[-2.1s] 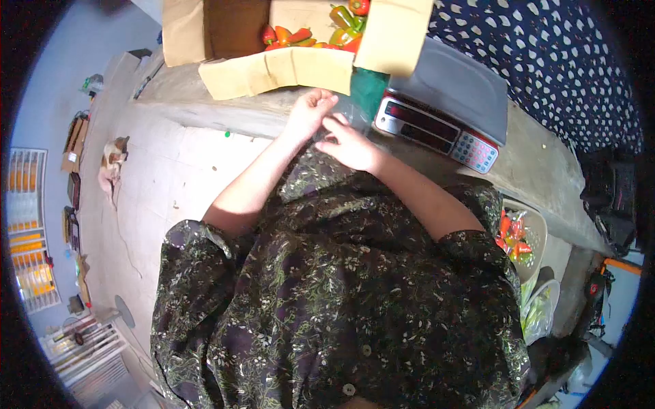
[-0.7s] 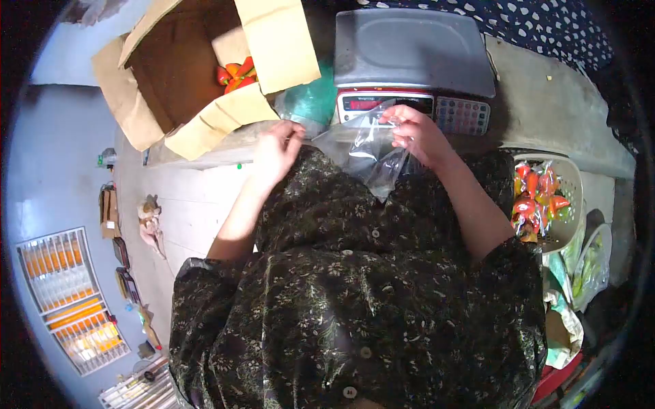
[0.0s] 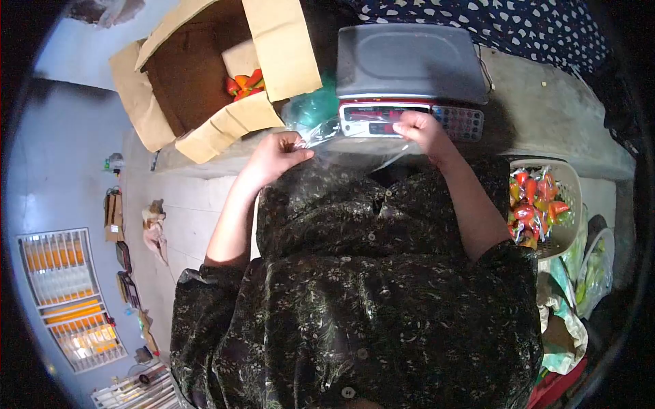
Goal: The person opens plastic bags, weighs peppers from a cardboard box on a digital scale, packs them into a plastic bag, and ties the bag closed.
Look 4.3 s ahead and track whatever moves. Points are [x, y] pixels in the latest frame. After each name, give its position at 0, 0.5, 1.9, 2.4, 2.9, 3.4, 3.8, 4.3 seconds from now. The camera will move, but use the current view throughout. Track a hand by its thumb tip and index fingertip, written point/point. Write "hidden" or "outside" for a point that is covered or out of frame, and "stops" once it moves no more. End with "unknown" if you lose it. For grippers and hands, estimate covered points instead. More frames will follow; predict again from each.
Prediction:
clear plastic bag: [358, 145] [355, 139] [355, 95] [381, 167] [385, 159] [387, 163] [394, 153] [377, 143]
left hand: [310, 155]/[302, 156] [265, 150]/[259, 145] [258, 96]/[226, 63] [395, 172]/[379, 160] [379, 151]/[378, 151] [385, 154]/[385, 153] [373, 143]/[376, 146] [358, 132]/[363, 133]
right hand: [394, 129]/[397, 134] [405, 119]/[408, 128] [419, 108]/[416, 112] [378, 166]/[382, 167] [381, 142]/[381, 149] [379, 142]/[378, 154] [383, 147]/[379, 154] [380, 145]/[379, 144]

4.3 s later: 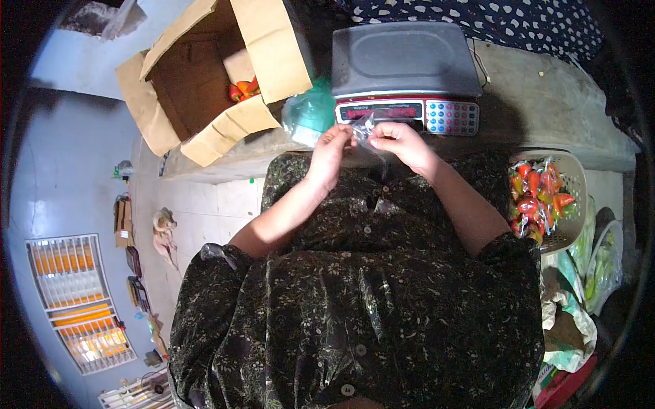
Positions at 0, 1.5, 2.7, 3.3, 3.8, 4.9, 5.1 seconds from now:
clear plastic bag: [368, 141] [392, 147] [370, 150] [352, 150] [358, 149] [342, 153] [348, 166]
left hand: [349, 131]/[354, 132] [346, 168]/[352, 160] [367, 163]/[364, 142] [332, 134]/[335, 131] [340, 146]/[340, 142] [327, 161]/[333, 139] [229, 106]/[234, 97]
right hand: [371, 143]/[371, 143] [395, 136]/[397, 142] [379, 152]/[374, 145] [366, 168]/[363, 163] [375, 158]/[375, 160] [374, 159]/[358, 151] [382, 167]/[369, 163]

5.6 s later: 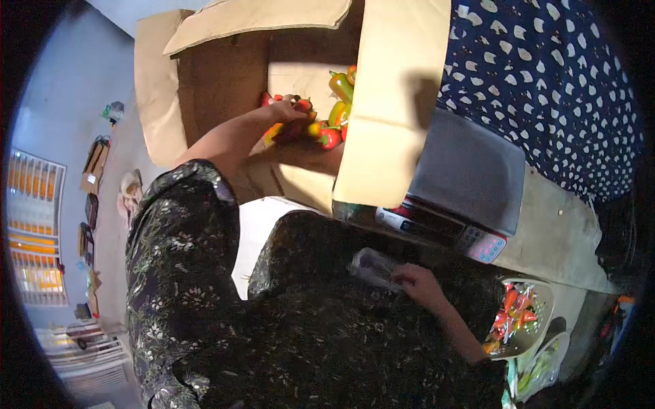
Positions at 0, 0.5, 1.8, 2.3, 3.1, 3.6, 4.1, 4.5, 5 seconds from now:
small orange pepper: [283, 110] [282, 101] [505, 157] [479, 139] [473, 141] stops
orange-green pepper: [303, 104] [304, 108] [517, 181] [487, 157] [477, 164] stops
red-orange pepper: [274, 130] [289, 125] [514, 203] [480, 183] stops
left hand: [306, 118]/[287, 100] [301, 129]/[282, 109] [517, 196]/[499, 183] [493, 179]/[483, 145] [343, 95]/[347, 84] [324, 150]/[322, 129] [309, 107]/[300, 99] [295, 119]/[297, 95] [353, 137]/[349, 100]

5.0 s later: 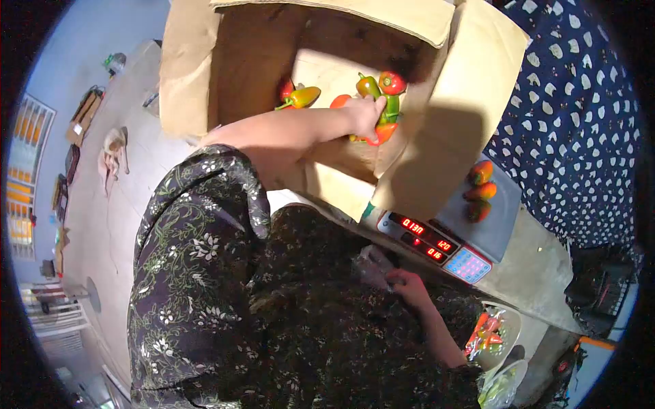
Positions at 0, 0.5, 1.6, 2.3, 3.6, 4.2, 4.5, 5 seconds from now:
clear plastic bag: [372, 268] [373, 268] [379, 270] [391, 264] [519, 243] [518, 257] [512, 253] [519, 256]
orange-green pepper: [481, 191] [481, 191] [481, 191] [481, 191] [481, 191] [481, 191] [486, 190] [507, 226]
long orange pepper with green stem: [366, 121] [337, 67] [454, 179] [464, 189] [508, 238] [501, 247] [501, 249] [505, 251]
left hand: [375, 141]/[379, 105] [356, 63]/[355, 64] [453, 191]/[447, 168] [361, 270]/[381, 250] [510, 248]/[526, 234] [494, 257]/[494, 249] [495, 187]/[494, 171] [509, 241]/[513, 222]
right hand: [395, 289]/[388, 278] [396, 293]/[389, 280] [397, 287]/[391, 276] [403, 288]/[397, 279] [517, 265]/[525, 248] [516, 262]/[528, 245] [512, 262]/[516, 248] [516, 263]/[532, 246]

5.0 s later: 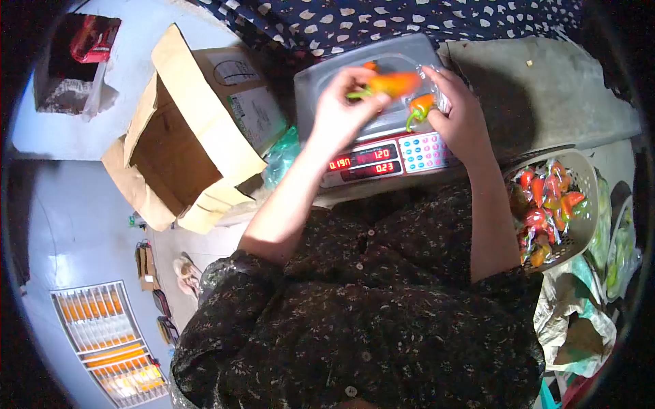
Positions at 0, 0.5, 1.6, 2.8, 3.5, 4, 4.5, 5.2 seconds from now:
clear plastic bag: [430, 97] [415, 93] [414, 92] [400, 93] [410, 90] [409, 89] [392, 87] [369, 117]
small orange pepper: [369, 67] [369, 67] [369, 67] [366, 74] [378, 123] [410, 70] [391, 67] [349, 122]
orange-green pepper: [391, 85] [394, 98] [408, 96] [407, 77] [411, 76] [406, 80] [401, 84] [378, 102]
red-orange pepper: hidden hidden [372, 116] [384, 105] [403, 99] [416, 96] [399, 107] [377, 123]
long orange pepper with green stem: [421, 107] hidden [430, 99] [422, 91] [425, 91] [415, 95] [406, 98] [392, 96]
left hand: [386, 100]/[375, 79] [402, 103]/[395, 86] [386, 126]/[377, 105] [366, 90]/[352, 70] [390, 128]/[387, 101] [416, 85]/[400, 63] [386, 96]/[368, 82] [360, 146]/[342, 109]
right hand: [438, 107]/[429, 71] [417, 126]/[398, 90] [390, 133]/[375, 92] [415, 120]/[402, 104] [385, 142]/[371, 100] [376, 158]/[358, 118] [364, 161]/[343, 119] [343, 185]/[318, 148]

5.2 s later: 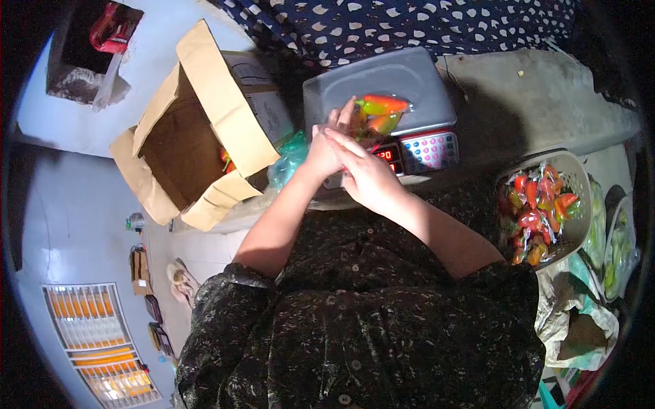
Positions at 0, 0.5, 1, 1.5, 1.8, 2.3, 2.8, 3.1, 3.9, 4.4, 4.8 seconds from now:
clear plastic bag: [375, 117] [371, 116] [376, 129] [387, 149] [359, 216] [364, 283] [297, 307] [337, 311] [329, 297] [305, 295] [348, 238]
orange-green pepper: [383, 105] [385, 112] [384, 117] [395, 157] [364, 234] [366, 292] [314, 317] hidden hidden hidden [325, 247]
red-orange pepper: [381, 125] [383, 128] [385, 139] [379, 171] [359, 253] [341, 288] [295, 321] hidden hidden hidden [331, 266]
long orange pepper with green stem: [395, 100] [386, 99] [399, 150] [401, 187] [385, 249] [383, 302] [323, 332] hidden hidden hidden [364, 278]
left hand: [366, 145]/[350, 111] [352, 131]/[338, 116] [367, 124]/[360, 102] [390, 131]/[379, 107] [358, 170]/[348, 145] [376, 256]/[378, 232] [260, 280]/[241, 248] [358, 265]/[367, 233] [318, 284]/[328, 268] [333, 245]/[344, 218] [285, 216]/[325, 220]
right hand: [351, 175]/[330, 140] [353, 179]/[329, 144] [352, 179]/[326, 142] [380, 102]/[351, 54] [257, 205]/[235, 115] [286, 270]/[238, 246] [292, 275]/[235, 250] [236, 339]/[190, 341] [292, 304]/[298, 282] [298, 270]/[304, 257] [318, 220]/[330, 218]

